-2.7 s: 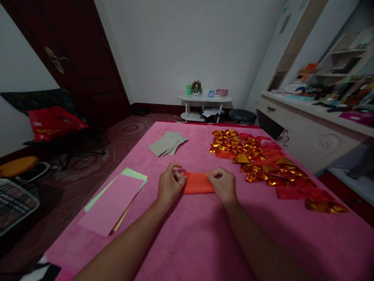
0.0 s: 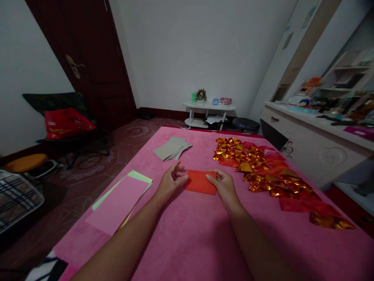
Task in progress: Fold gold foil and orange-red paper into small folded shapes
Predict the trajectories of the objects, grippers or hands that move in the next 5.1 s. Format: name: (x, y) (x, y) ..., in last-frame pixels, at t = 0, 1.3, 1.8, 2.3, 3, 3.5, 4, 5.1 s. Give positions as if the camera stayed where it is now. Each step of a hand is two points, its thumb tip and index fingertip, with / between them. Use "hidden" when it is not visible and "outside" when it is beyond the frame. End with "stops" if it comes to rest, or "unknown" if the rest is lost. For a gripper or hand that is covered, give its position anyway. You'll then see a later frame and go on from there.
orange-red paper sheet: (200, 181) (213, 165) (214, 165) (210, 166) (206, 179) (203, 186) (197, 177) (202, 161)
left hand: (189, 176)/(183, 161) (204, 168)/(202, 179) (213, 171)/(211, 180) (205, 169)/(201, 180) (199, 169)/(198, 173) (195, 167)/(190, 179) (187, 163)/(183, 175) (197, 168)/(191, 154)
right hand: (207, 175)/(208, 172) (219, 171)/(212, 181) unknown

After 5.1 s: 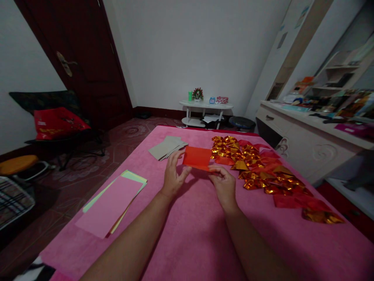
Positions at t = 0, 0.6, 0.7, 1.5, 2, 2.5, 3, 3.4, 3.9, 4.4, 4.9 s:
orange-red paper sheet: (197, 159) (197, 166) (197, 166) (196, 169) (196, 167) (198, 163) stops
left hand: (192, 167)/(186, 152) (189, 179)/(189, 163) (189, 178)/(191, 167) (188, 173)/(188, 175) (187, 172)/(184, 174) (189, 170)/(189, 169) (191, 168)/(189, 170) (190, 166)/(189, 168) (195, 173)/(190, 161) stops
right hand: (209, 174)/(210, 171) (209, 179)/(206, 178) (208, 180)/(206, 179) (208, 175)/(207, 176) (206, 172)/(208, 174) (208, 169)/(210, 171) stops

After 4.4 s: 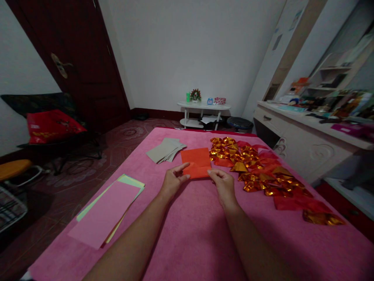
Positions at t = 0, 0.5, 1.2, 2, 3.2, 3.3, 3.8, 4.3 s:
orange-red paper sheet: (196, 163) (196, 164) (196, 164) (198, 165) (195, 173) (195, 173) (198, 173) (193, 170)
left hand: (193, 176)/(189, 163) (194, 177)/(191, 165) (194, 177)/(191, 172) (191, 173)/(190, 174) (188, 181)/(188, 179) (187, 181)/(188, 177) (197, 181)/(197, 181) (198, 188)/(200, 187)
right hand: (209, 170)/(208, 173) (210, 170)/(209, 172) (211, 170)/(210, 171) (212, 169)/(211, 171) (209, 178)/(210, 182) (209, 178)/(210, 182) (209, 178)/(207, 177) (201, 176)/(197, 171)

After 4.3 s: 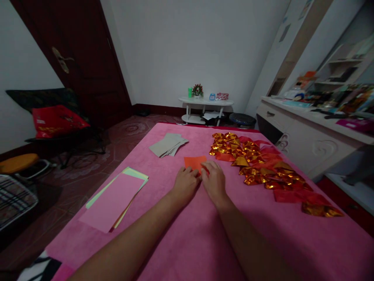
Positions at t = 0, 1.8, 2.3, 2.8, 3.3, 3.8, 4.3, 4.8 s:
orange-red paper sheet: (195, 164) (207, 154) (205, 154) (205, 158) (195, 169) (196, 167) (209, 156) (199, 170)
left hand: (199, 181)/(202, 179) (208, 166)/(206, 168) (206, 164)/(206, 171) (195, 161)/(195, 171) (179, 155)/(181, 161) (167, 151)/(170, 157) unknown
right hand: (203, 169)/(199, 165) (212, 163)/(215, 157) (209, 163)/(209, 176) (214, 164)/(214, 176) (195, 182)/(197, 186) (200, 180)/(201, 186) (203, 170)/(203, 175) (228, 159)/(213, 161)

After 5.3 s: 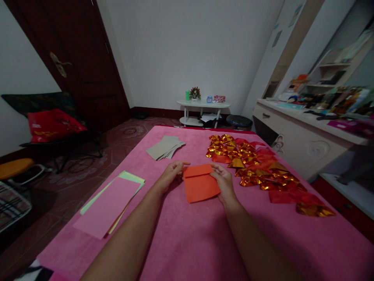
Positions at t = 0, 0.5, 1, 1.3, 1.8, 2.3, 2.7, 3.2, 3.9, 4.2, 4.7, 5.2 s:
orange-red paper sheet: (201, 183) (199, 183) (196, 182) (193, 179) (192, 176) (195, 177) (197, 177) (195, 175) (193, 172) (196, 173) (196, 167) (197, 173)
left hand: (187, 166)/(190, 165) (191, 172)/(192, 164) (189, 167)/(190, 172) (186, 163)/(188, 168) (184, 163)/(179, 158) (189, 169)/(189, 166) (192, 173)/(193, 167) (194, 178)/(193, 169) (187, 168)/(190, 163) (187, 171)/(191, 162) (193, 172)/(194, 166) (186, 165)/(189, 163)
right hand: (208, 171)/(210, 165) (208, 171)/(210, 163) (206, 170)/(207, 165) (204, 172)/(206, 164) (206, 171)/(208, 171) (202, 172)/(200, 168) (205, 171)/(203, 167) (201, 177)/(202, 166) (206, 174)/(204, 164) (203, 173)/(202, 166) (204, 172)/(202, 166) (210, 170)/(203, 167)

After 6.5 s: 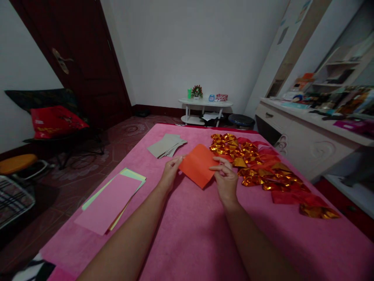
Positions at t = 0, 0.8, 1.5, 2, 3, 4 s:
orange-red paper sheet: (199, 165) (196, 164) (205, 163) (203, 162) (194, 169) (196, 175)
left hand: (184, 158)/(189, 159) (191, 165)/(190, 161) (190, 164)/(191, 159) (185, 159)/(187, 155) (192, 168)/(191, 164) (192, 169)/(190, 165)
right hand: (216, 172)/(210, 169) (219, 163)/(217, 158) (214, 165)/(213, 162) (212, 168)/(210, 165) (214, 166)/(206, 167) (204, 170)/(205, 161)

